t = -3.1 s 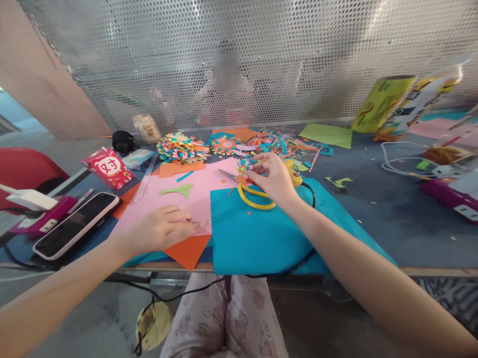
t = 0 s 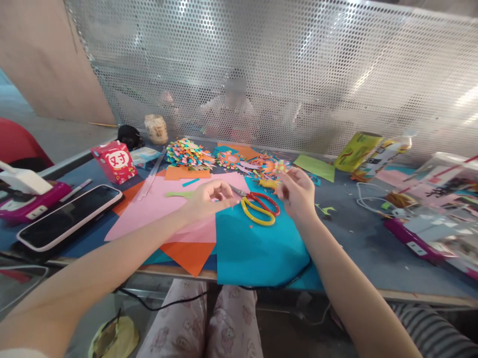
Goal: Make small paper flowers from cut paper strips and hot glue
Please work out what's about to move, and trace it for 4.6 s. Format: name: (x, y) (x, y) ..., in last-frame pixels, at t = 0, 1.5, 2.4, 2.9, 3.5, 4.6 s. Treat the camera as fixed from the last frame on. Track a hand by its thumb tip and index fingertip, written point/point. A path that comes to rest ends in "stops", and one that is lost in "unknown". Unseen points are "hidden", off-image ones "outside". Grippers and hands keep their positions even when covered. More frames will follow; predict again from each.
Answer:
small multicolored paper flower: (278, 170) (240, 197) (241, 200) (248, 196) (236, 222) (236, 214)
left hand: (239, 200)/(228, 199) (231, 195)/(225, 203) (242, 211)/(236, 196) (251, 250)/(249, 232) (219, 216)/(214, 226) (188, 181)/(194, 182)
right hand: (278, 170)/(287, 173) (240, 201)/(245, 187) (240, 202)/(245, 192) (247, 192)/(255, 185) (235, 223)/(232, 209) (238, 214)/(237, 203)

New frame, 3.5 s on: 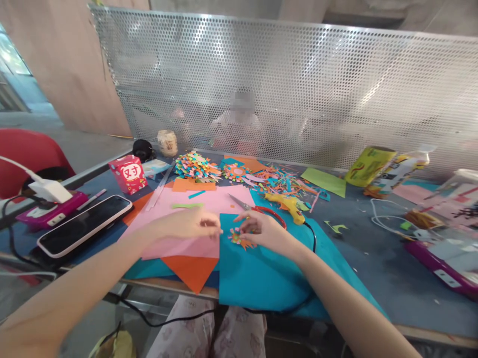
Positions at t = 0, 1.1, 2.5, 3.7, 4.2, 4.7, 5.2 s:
small multicolored paper flower: (240, 238) (240, 229) (241, 226) (234, 234) stops
scissors with yellow and red handles: (254, 210) (254, 210) (254, 210) (253, 214) (253, 216) (270, 199) (298, 198)
blue paper strip: (196, 194) (199, 190) (200, 190) (197, 188) (193, 191) (243, 206) (259, 208)
left hand: (222, 231)/(217, 241) (193, 194)/(199, 195) (195, 196)/(198, 194) (192, 192)/(194, 178) (197, 192)/(199, 193) (241, 214)/(233, 220) (263, 246)/(250, 249)
right hand: (238, 239)/(236, 224) (241, 229)/(241, 218) (243, 225)/(243, 216) (252, 216)/(248, 211) (256, 223)/(258, 214) (246, 204)/(248, 200) (258, 202)/(271, 204)

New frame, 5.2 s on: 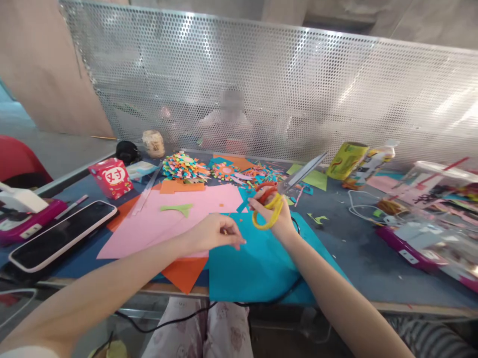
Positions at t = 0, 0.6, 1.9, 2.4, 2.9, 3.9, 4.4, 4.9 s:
scissors with yellow and red handles: (280, 193) (274, 196) (239, 223) (240, 224) stops
blue paper strip: (243, 205) (234, 209) (202, 185) stops
left hand: (249, 241)/(238, 245) (230, 214)/(221, 221) (211, 192)/(209, 198) (211, 196)/(210, 200) (210, 198)/(207, 204) stops
right hand: (243, 199)/(256, 201) (237, 207)/(250, 205) (225, 230)/(237, 230) unknown

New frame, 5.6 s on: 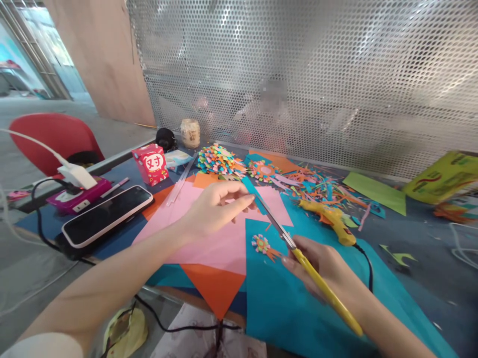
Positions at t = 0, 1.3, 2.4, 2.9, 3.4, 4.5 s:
scissors with yellow and red handles: (294, 250) (291, 250) (291, 248) (302, 240) (324, 240) (300, 244)
blue paper strip: (252, 193) (259, 201) (267, 209) (265, 209) (281, 246) (264, 177)
left hand: (255, 196)/(252, 208) (265, 208)/(261, 219) (275, 222)/(271, 230) (273, 226)/(262, 232) (271, 257)/(270, 257) (252, 190)/(250, 191)
right hand: (276, 251)/(298, 267) (274, 250)/(293, 264) (274, 249)/(293, 263) (284, 242)/(295, 249) (281, 247)/(295, 242) (280, 244)/(294, 252)

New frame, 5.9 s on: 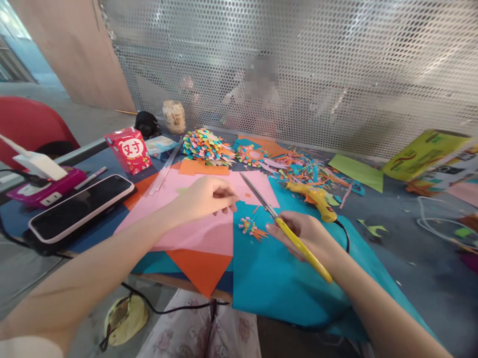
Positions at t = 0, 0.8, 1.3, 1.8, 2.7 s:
scissors with yellow and red handles: (278, 220) (293, 214) (294, 217) (295, 223) (295, 223)
yellow hot glue gun: (315, 199) (315, 199) (315, 199) (307, 193) (363, 162)
tiny blue paper piece: hidden (228, 208) (228, 208) (225, 207) (244, 186)
left hand: (238, 200)/(238, 204) (254, 199)/(255, 197) (285, 148)/(286, 149) (222, 209)/(231, 203) (242, 191)/(240, 183)
right hand: (261, 225)/(282, 236) (285, 212)/(296, 218) (296, 219)/(303, 217) (300, 198)/(320, 198) (339, 179)/(370, 168)

